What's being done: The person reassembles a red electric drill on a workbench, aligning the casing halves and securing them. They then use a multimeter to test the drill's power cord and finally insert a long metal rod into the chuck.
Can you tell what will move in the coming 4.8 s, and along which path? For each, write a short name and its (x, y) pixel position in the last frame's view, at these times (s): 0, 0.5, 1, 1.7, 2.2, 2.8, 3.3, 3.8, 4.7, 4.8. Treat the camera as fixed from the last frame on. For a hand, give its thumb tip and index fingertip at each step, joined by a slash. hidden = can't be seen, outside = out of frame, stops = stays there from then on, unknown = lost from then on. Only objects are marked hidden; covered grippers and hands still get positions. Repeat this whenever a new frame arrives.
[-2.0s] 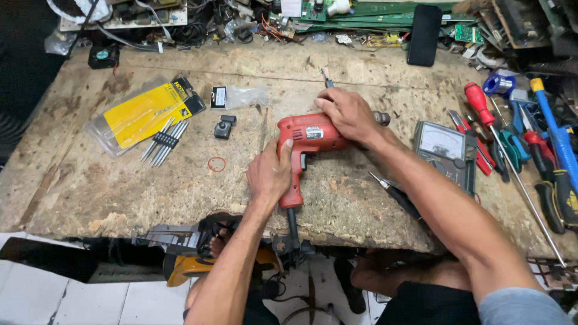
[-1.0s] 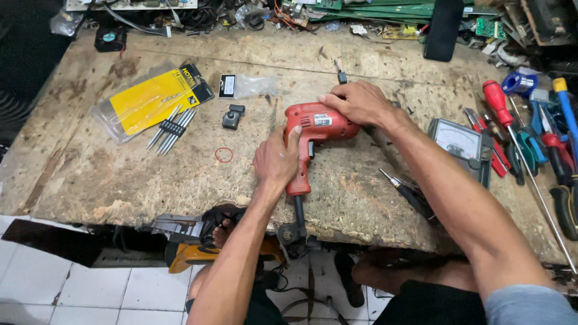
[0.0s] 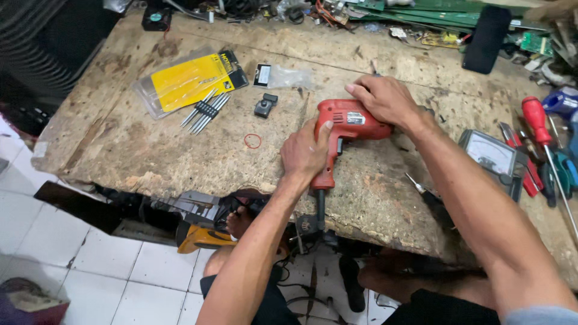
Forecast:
red electric drill: (349, 121) (349, 121) (349, 121) (356, 122) (349, 118) (363, 125) (354, 121) (350, 121) (350, 120) (348, 125)
left hand: (330, 121)/(318, 116) (328, 124)/(321, 125) (330, 123)/(320, 122) (402, 104)/(389, 87) (404, 106)/(375, 103) (393, 95)/(378, 95) (324, 140)/(320, 139) (332, 130)/(322, 132) (330, 131)/(319, 128) (330, 131)/(318, 129)
right hand: (349, 86)/(354, 94) (354, 73)/(359, 80) (357, 77)/(364, 85) (385, 193)/(389, 167) (383, 190)/(385, 171) (384, 194)/(386, 175) (371, 193)/(376, 169) unknown

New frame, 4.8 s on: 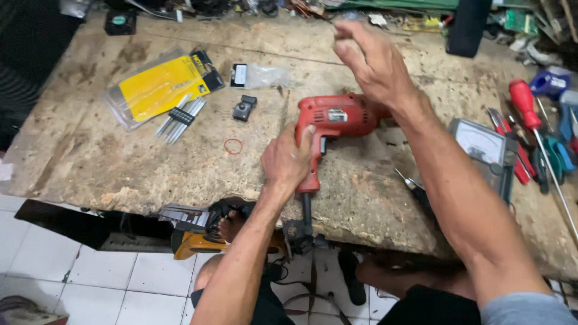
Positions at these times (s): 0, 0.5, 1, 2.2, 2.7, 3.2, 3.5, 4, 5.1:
left hand: (310, 125)/(299, 123) (311, 124)/(299, 131) (313, 124)/(302, 139) (309, 120)/(300, 140) (308, 122)/(299, 141) (307, 120)/(300, 137) (311, 124)/(304, 138) (310, 122)/(299, 136) (309, 123)/(299, 138)
right hand: (331, 54)/(332, 44) (321, 84)/(337, 100) (321, 82)/(339, 99) (330, 65)/(332, 69) (327, 59)/(333, 68) (329, 77)/(348, 98) (327, 80)/(354, 101) (335, 44)/(351, 61) (364, 60)/(370, 78)

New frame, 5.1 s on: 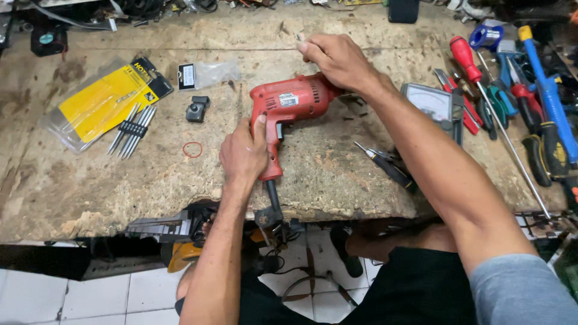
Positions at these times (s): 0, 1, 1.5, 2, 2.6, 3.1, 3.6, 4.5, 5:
red electric drill: (283, 103) (275, 100) (278, 99) (278, 99) (277, 100) (279, 101) (283, 103) (288, 142) (295, 152)
left hand: (261, 117)/(256, 134) (257, 115)/(254, 127) (269, 119)/(258, 127) (268, 118)/(257, 127) (256, 114)/(255, 126) (259, 115)/(256, 122) (270, 120)/(274, 136) (240, 199)/(234, 183) (329, 136)/(299, 136)
right hand: (301, 46)/(312, 63) (262, 68)/(280, 75) (388, 132)/(381, 115) (380, 163)/(369, 150) (274, 59)/(289, 74) (272, 65)/(287, 77) (271, 155)/(287, 138) (299, 216)/(304, 170) (306, 208)/(319, 172)

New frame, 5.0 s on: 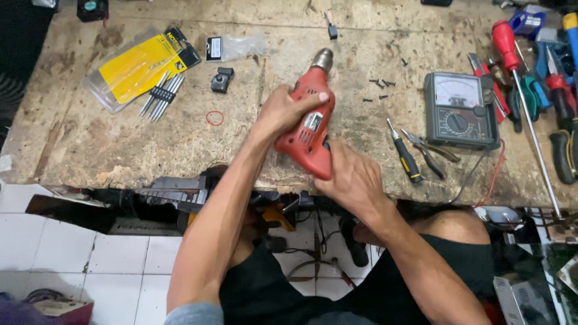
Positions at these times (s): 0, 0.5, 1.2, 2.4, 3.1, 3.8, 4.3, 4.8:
red electric drill: (307, 123) (297, 139) (294, 140) (294, 153) (285, 116) stops
left hand: (341, 105)/(312, 107) (305, 107)/(298, 98) (297, 107)/(291, 103) (319, 205)/(311, 200) (311, 163)/(306, 162) (310, 162)/(306, 159) (305, 167)/(304, 164) (304, 165)/(304, 162)
right hand: (314, 179)/(329, 145) (312, 180)/(325, 151) (301, 188)/(320, 164) (310, 203)/(311, 179) (302, 164)/(306, 148) (302, 167)/(307, 150) stops

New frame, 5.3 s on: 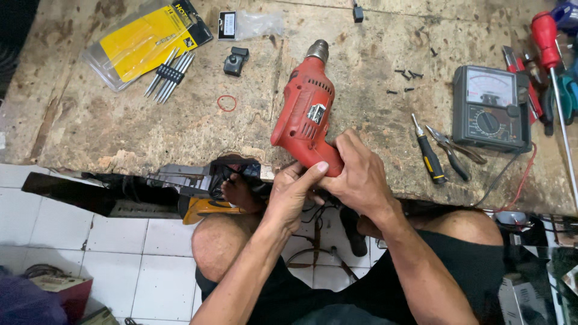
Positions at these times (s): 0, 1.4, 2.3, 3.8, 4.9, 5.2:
red electric drill: (307, 113) (307, 113) (307, 112) (303, 88) (296, 35) (296, 35)
black power cord with plug: hidden hidden hidden (323, 228) (319, 194) (353, 231)
left hand: (326, 163)/(326, 158) (325, 164)/(324, 160) (327, 164)/(325, 160) (303, 122)/(298, 126) (259, 151)/(257, 132) (330, 271)/(328, 271)
right hand: (318, 171)/(330, 148) (319, 170)/(330, 143) (318, 167)/(329, 149) (294, 155)/(310, 116) (306, 230)/(306, 225) (322, 250)/(315, 256)

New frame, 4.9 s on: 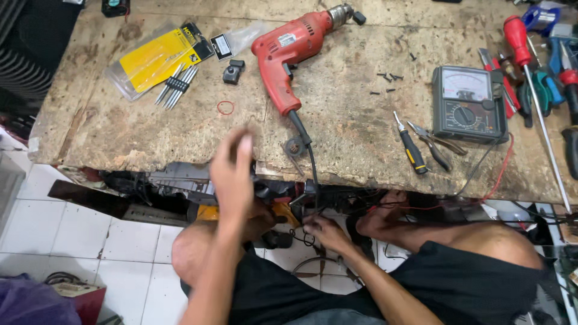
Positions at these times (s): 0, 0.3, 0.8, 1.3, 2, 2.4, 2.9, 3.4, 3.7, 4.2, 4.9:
black power cord with plug: (316, 194) (344, 222) (285, 224) (256, 257) (255, 238) (288, 233) (355, 251) (343, 210) (387, 240) (359, 200) (312, 206)
red multimeter probe lead: (503, 170) (503, 170) (503, 170) (503, 170) (503, 170) (503, 170) (503, 170) (462, 202) (441, 199) (410, 217) (397, 204)
black multimeter probe lead: (476, 169) (476, 169) (476, 169) (476, 169) (476, 169) (476, 169) (476, 169) (447, 201) (414, 204) (419, 227) (369, 159)
left hand: (249, 142)/(249, 128) (324, 263)/(323, 263) (216, 203)/(215, 186) (156, 240)/(182, 241) (277, 246)/(283, 248) (259, 228)/(264, 232) (363, 280)/(356, 244) (363, 222)/(363, 224) (366, 244)/(389, 237) (363, 216)/(366, 219) (326, 213)/(329, 218)
right hand: (304, 229)/(305, 225) (314, 239)/(308, 246) (323, 258)/(324, 273) (313, 294)/(288, 278) (325, 285)/(279, 245) (366, 256)/(351, 256) (405, 262)/(388, 251) (354, 238)/(349, 237) (374, 252)/(370, 243) (399, 254)/(380, 259) (348, 228)/(338, 212)

